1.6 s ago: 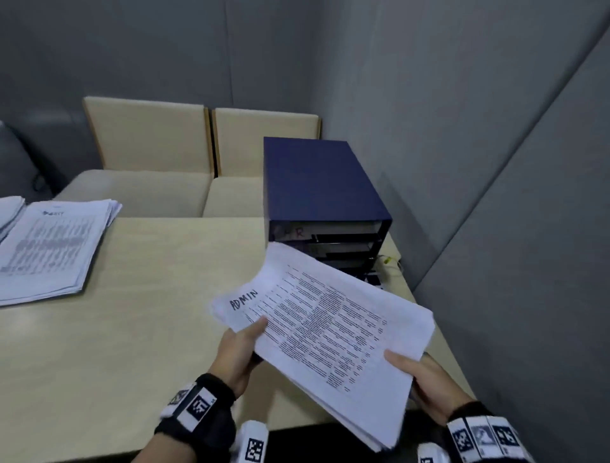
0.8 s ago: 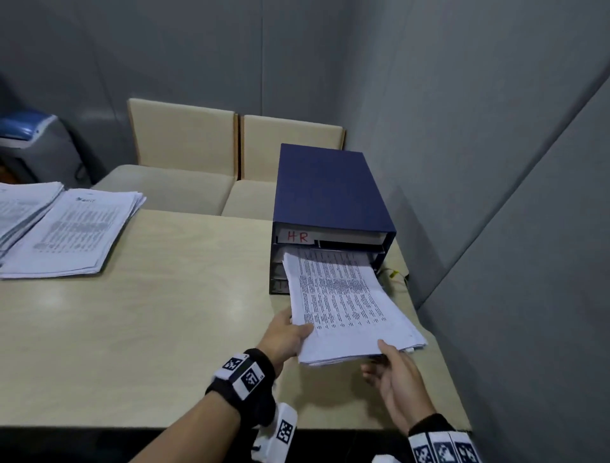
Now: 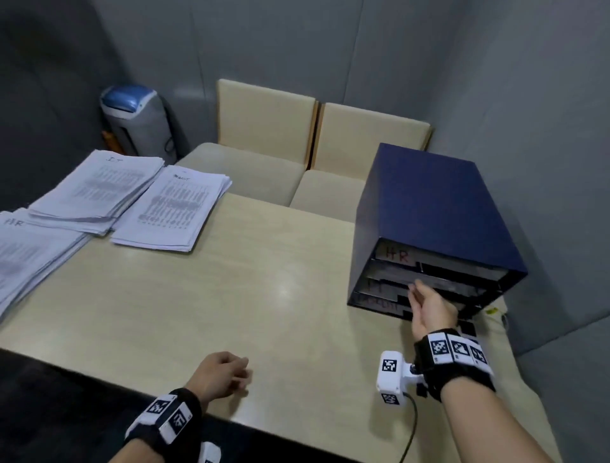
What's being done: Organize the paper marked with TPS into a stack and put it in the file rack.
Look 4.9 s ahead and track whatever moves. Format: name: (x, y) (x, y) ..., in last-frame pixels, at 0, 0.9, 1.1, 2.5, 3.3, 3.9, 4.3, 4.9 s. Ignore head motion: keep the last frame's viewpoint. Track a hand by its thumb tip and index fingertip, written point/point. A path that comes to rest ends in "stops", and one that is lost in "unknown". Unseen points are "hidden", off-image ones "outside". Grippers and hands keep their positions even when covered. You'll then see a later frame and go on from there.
paper stack marked TPS: (174, 207) (174, 207) (178, 205) (183, 189) (188, 186) (260, 222) (316, 326) (435, 387)
left hand: (245, 364)/(243, 371) (134, 221)/(129, 221) (154, 203)/(143, 194) (137, 164)/(140, 156) (153, 174)/(159, 173) (227, 210)/(233, 203) (276, 300)/(278, 293) (364, 357)/(356, 385)
right hand: (413, 286)/(417, 286) (208, 226)/(214, 227) (208, 205)/(223, 211) (185, 195)/(195, 185) (189, 174)/(238, 161) (285, 263)/(288, 258) (360, 355)/(357, 349) (492, 443)/(480, 428)

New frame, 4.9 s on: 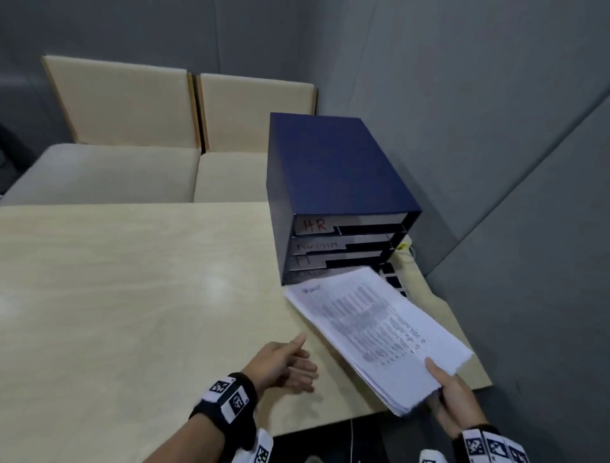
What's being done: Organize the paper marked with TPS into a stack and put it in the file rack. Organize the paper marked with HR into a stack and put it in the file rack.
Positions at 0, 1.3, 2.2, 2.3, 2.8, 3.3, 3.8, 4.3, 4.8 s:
paper stack marked HR: outside outside outside outside outside (68, 346) (87, 215) (69, 214) (102, 223)
left hand: (309, 334)/(308, 360) (184, 362)/(188, 367) outside outside outside outside (3, 200)/outside outside (36, 202)/(39, 190)
right hand: (424, 358)/(413, 349) (271, 322)/(262, 324) outside outside outside (89, 325)/(97, 311) (108, 204)/(127, 176) (96, 154)/(93, 154) (101, 203)/(131, 189)

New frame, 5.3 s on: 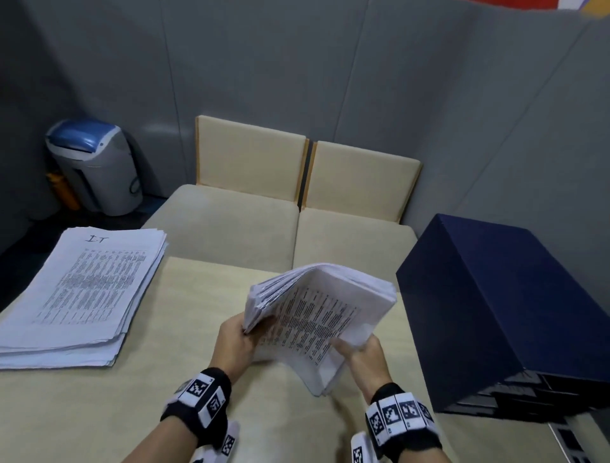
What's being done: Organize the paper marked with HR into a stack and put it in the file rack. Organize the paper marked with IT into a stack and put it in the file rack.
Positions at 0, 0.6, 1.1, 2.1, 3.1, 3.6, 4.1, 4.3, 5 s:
paper stack marked HR: (315, 320) (401, 343) outside outside outside outside outside outside hidden
left hand: (273, 320)/(273, 322) (349, 328)/(349, 315) outside/(423, 458) outside outside outside outside outside outside
right hand: (330, 341)/(333, 329) (424, 406)/(417, 384) outside outside outside outside outside outside (423, 417)/(423, 420)

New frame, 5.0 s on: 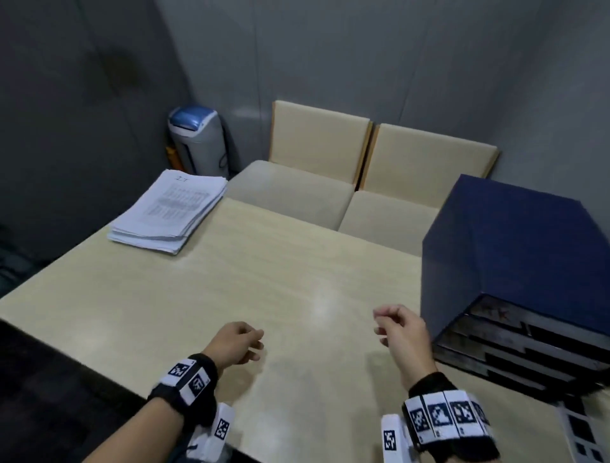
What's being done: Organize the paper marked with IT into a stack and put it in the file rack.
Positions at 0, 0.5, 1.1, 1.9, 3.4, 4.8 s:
paper stack marked IT: (172, 209) (150, 189) (160, 191) (237, 149) (234, 175) (412, 310)
left hand: (260, 331)/(257, 342) (128, 226)/(122, 226) (159, 208)/(154, 214) (231, 190)/(228, 181) (244, 205)/(249, 197) (331, 271)/(340, 261)
right hand: (380, 320)/(375, 317) (212, 242)/(210, 242) (197, 208)/(210, 220) (272, 186)/(278, 189) (278, 179)/(290, 160) (461, 359)/(473, 339)

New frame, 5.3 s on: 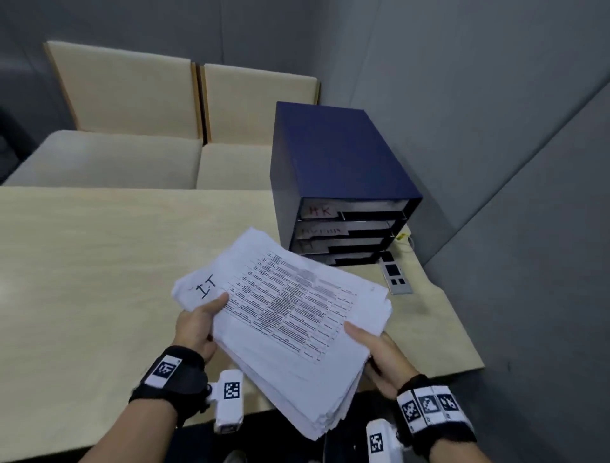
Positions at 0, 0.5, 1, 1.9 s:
paper stack marked IT: (291, 320) (396, 337) (403, 293) hidden
left hand: (232, 300)/(227, 296) (321, 312)/(321, 315) (361, 282)/(356, 298) (253, 359)/(255, 367)
right hand: (339, 329)/(339, 315) (447, 349)/(434, 337) (433, 315)/(426, 305) (337, 249)/(339, 243)

